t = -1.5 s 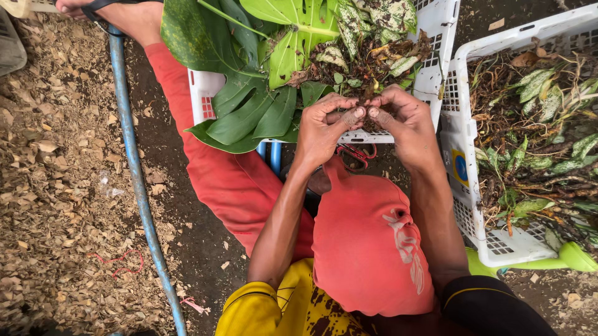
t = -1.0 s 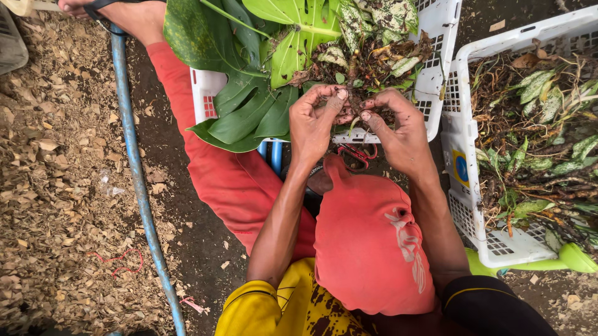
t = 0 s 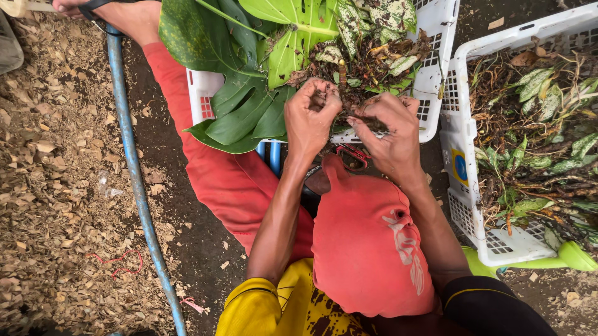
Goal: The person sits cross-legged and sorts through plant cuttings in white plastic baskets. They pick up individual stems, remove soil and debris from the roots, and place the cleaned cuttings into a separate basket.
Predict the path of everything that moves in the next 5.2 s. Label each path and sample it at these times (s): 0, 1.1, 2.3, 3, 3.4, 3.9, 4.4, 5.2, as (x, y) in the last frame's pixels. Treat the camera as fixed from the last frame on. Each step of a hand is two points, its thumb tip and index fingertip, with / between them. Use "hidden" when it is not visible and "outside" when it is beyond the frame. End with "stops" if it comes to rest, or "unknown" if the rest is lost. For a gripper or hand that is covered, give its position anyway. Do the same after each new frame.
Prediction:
short bare stem cutting with roots: (344, 93) (380, 56) hidden hidden hidden hidden hidden hidden
leafy variegated cutting with long roots: hidden hidden hidden hidden (576, 135) outside (453, 66) (365, 31)
left hand: (333, 93)/(332, 95) (334, 95)/(335, 82) (330, 96)/(333, 88) (356, 92)/(362, 85) (360, 95)/(364, 91) (351, 115)/(356, 112) (418, 85)/(423, 60) (361, 100)/(352, 82)
right hand: (354, 124)/(363, 116) (382, 41)/(380, 37) unknown

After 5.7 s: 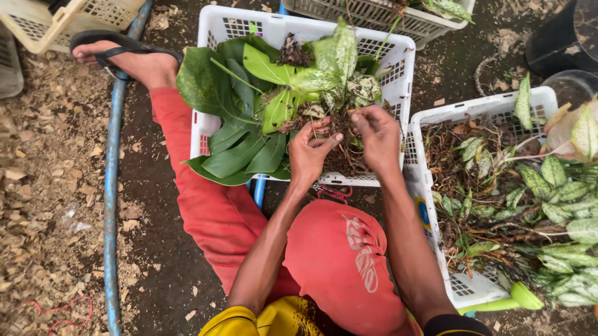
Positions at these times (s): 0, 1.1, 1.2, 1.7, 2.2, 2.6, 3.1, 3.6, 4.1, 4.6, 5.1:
leafy variegated cutting with long roots: (338, 91) (369, 87) (376, 86) (390, 85) (355, 96) (365, 98) (350, 97) (359, 102) (345, 106) (348, 104) (299, 108)
left hand: (340, 136)/(329, 119) (348, 132)/(336, 124) (347, 134)/(340, 123) (335, 136)/(336, 115) (347, 133)/(348, 122) (348, 139)/(347, 130) (340, 138)/(344, 131) (344, 146)/(346, 137) (326, 117)/(328, 116) (348, 127)/(345, 124) (308, 114)/(313, 111)
right hand: (352, 119)/(350, 117) (363, 119)/(365, 109) (354, 123)/(360, 112) (383, 114)/(390, 102) (367, 120)/(369, 114) (357, 128)/(363, 121) (356, 136)/(362, 130) (355, 136)/(361, 132) (351, 136)/(362, 136) (354, 135)/(357, 129) (384, 117)/(385, 114)

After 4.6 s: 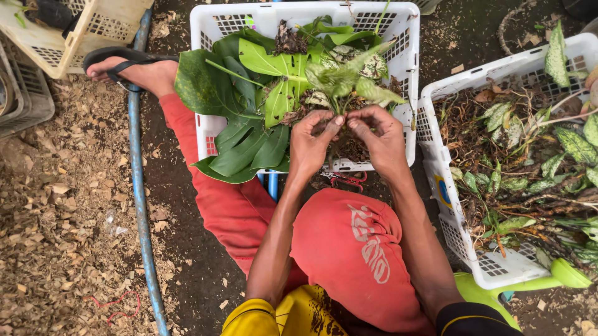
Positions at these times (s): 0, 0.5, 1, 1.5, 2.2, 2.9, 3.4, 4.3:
leafy variegated cutting with long roots: (340, 95) (291, 106) (306, 104) (316, 109) (314, 99) (325, 93) (329, 89) (311, 118)
left hand: (343, 119)/(340, 116) (301, 111)/(306, 107) (318, 116)/(327, 113) (322, 127)/(325, 116) (335, 114)/(330, 105) (337, 113)/(333, 96) (335, 114)/(335, 101) (337, 123)/(346, 117)
right hand: (350, 126)/(352, 120) (381, 103)/(381, 100) (341, 121)/(341, 112) (379, 104)/(382, 88) (345, 126)/(351, 122) (348, 124)/(353, 122) (350, 133)/(352, 124) (351, 130)/(350, 128)

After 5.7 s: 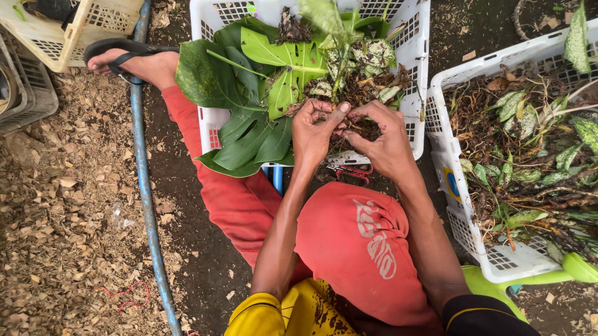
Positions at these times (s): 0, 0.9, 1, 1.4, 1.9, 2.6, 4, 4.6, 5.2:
leafy variegated cutting with long roots: (338, 84) (318, 94) (310, 86) (307, 81) (315, 89) (319, 98) (310, 100) (307, 93) (330, 52)
left hand: (345, 107)/(333, 111) (351, 109)/(349, 107) (343, 104)/(339, 106) (335, 101)/(335, 98) (331, 103)/(339, 93) (345, 110)/(349, 102) (319, 111)/(313, 90) (317, 111)/(318, 87) (304, 105)/(312, 104)
right hand: (346, 135)/(354, 117) (371, 107)/(370, 107) (378, 105)/(373, 102) (372, 105)/(371, 107) (356, 117)/(365, 104) (365, 112)/(375, 111) (370, 114)/(371, 105) (405, 107)/(405, 96) (388, 98)/(390, 88)

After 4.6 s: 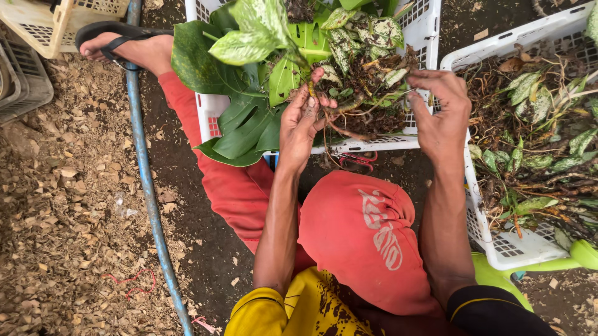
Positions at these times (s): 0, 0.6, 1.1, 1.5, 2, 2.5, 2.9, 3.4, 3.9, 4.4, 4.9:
leafy variegated cutting with long roots: (306, 80) (331, 35) hidden hidden hidden hidden hidden hidden hidden hidden hidden
cutting with large pink leaves: hidden outside outside outside (544, 41) outside outside stops
thick-rooted cutting with few green leaves: hidden hidden hidden hidden hidden (549, 101) outside (444, 78) (350, 56) (356, 59) (336, 65)
left hand: (317, 99)/(318, 73) (304, 93)/(311, 91) (317, 96)/(321, 88) (342, 99)/(347, 91) (350, 106)/(356, 97) (349, 107)/(355, 99) (349, 107)/(356, 98) (402, 108)/(393, 48) (346, 88)/(340, 84) (346, 85)/(347, 85) (336, 70)/(336, 68)
right hand: (410, 94)/(411, 82) (392, 85)/(394, 74) outside (577, 116)/(584, 117) (539, 139)/(540, 124) (560, 117)/(554, 122) outside (472, 94)/(477, 81) (345, 87)/(360, 62) (364, 89)/(360, 82) (348, 104)/(351, 96)

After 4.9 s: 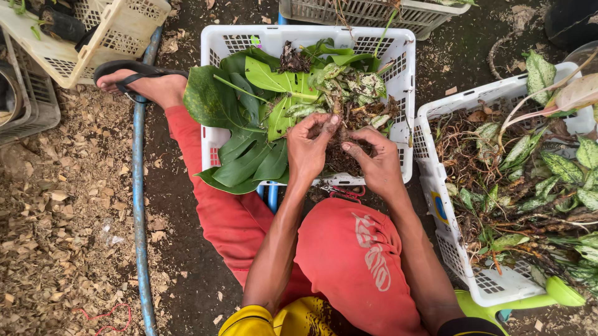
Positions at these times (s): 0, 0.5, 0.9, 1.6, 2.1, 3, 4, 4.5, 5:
thick-rooted cutting with few green leaves: (336, 114) (330, 114) (335, 113) (337, 115) (326, 120) (348, 128) (351, 132) (350, 125) (342, 119)
left hand: (337, 118)/(336, 117) (327, 117)/(332, 118) (333, 123)/(335, 123) (334, 125)/(329, 122) (327, 126)/(335, 128) (336, 134)/(334, 128) (338, 137)/(337, 126) (336, 132)/(334, 122) (344, 138)/(341, 135)
right hand: (346, 147)/(348, 140) (346, 149)/(341, 141) (349, 149)/(341, 143) (345, 147)/(347, 142) (346, 148)/(341, 146) (356, 138)/(342, 134) (346, 143)/(351, 139) (352, 144)/(356, 131) (353, 144)/(355, 138)

